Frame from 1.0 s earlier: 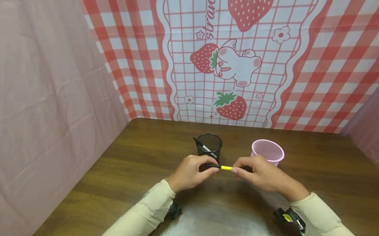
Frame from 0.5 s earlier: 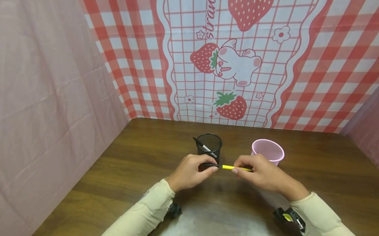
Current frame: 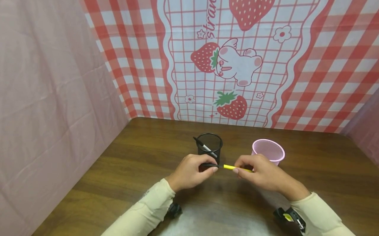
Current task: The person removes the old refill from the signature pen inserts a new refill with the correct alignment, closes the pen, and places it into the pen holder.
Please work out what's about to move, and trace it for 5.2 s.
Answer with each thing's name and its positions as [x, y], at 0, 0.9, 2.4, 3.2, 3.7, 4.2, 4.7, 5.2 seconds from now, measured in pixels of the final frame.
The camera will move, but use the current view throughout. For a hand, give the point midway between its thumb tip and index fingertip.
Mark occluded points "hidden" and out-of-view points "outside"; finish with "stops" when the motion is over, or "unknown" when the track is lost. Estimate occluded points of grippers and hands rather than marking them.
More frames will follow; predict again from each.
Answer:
black pen grip section: [208, 165] [207, 165] [202, 161] [198, 159] stops
yellow pen barrel: [235, 168] hidden [235, 168] [236, 167] [235, 168] [235, 170] [237, 174] [238, 178]
thin pen refill: [221, 167] [220, 167] [218, 163] [217, 160] [217, 160] [217, 159] stops
left hand: [219, 167] [218, 167] [213, 162] [211, 160] stops

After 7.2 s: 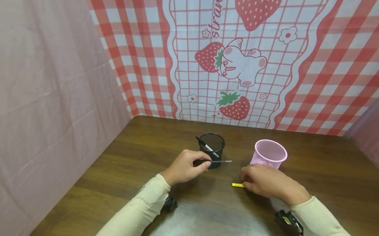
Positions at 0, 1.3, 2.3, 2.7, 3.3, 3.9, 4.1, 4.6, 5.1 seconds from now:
thin pen refill: [220, 161] [220, 170] [221, 171] [221, 170] [221, 170] [221, 171] [221, 170] [222, 168] [222, 166]
left hand: [214, 163] [215, 169] [216, 171] [215, 169] [216, 169] [217, 170] [215, 169] [213, 166] [209, 163]
right hand: [246, 183] [233, 175] [232, 177] [234, 176] [233, 175] [232, 176] [233, 176] [236, 175] [237, 173]

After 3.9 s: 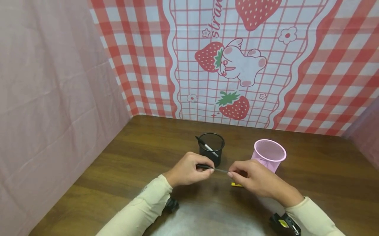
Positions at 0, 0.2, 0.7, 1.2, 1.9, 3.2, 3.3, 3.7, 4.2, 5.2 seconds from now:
black pen grip section: [204, 167] [203, 165] [200, 163] [197, 160] [197, 158] [201, 161] stops
thin pen refill: [221, 170] [221, 169] [222, 168] [222, 166] [223, 168] [225, 183] [226, 184] [226, 188] stops
left hand: [216, 169] [215, 168] [213, 166] [209, 163] [210, 160] [214, 163] [214, 163] [214, 163] [214, 163] [217, 166]
right hand: [231, 176] [232, 175] [235, 174] [236, 172] [235, 174] [238, 186] [238, 187] [240, 192] [241, 194] [240, 181]

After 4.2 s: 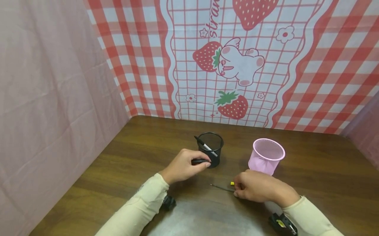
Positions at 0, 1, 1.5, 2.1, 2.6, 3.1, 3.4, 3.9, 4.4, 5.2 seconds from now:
right hand: [240, 193] [239, 180] [241, 174] [244, 167] [251, 160] [257, 153] [261, 150] [263, 148] [258, 148] [257, 151]

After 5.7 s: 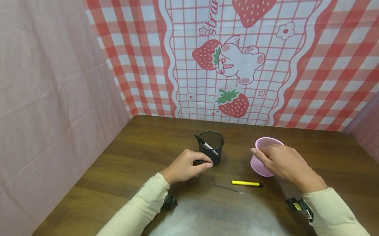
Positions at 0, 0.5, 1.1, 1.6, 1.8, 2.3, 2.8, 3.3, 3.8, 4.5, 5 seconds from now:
right hand: [260, 156] [261, 158] [262, 159] [263, 158] [263, 158] [264, 153] [261, 150] [259, 151] [253, 153] [248, 154] [247, 150]

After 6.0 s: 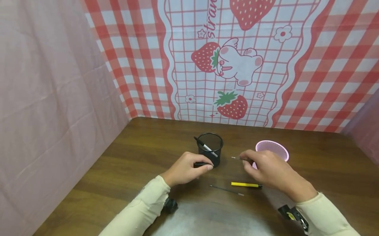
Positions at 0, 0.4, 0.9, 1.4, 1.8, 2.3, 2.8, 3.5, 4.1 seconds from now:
thin pen refill: [240, 159] [239, 159] [236, 160] [233, 162] [230, 165] [228, 165] [226, 167] [225, 168] [223, 169]
right hand: [243, 161] [244, 162] [241, 161] [239, 164] [237, 166] [236, 167] [234, 167] [233, 169] [230, 172]

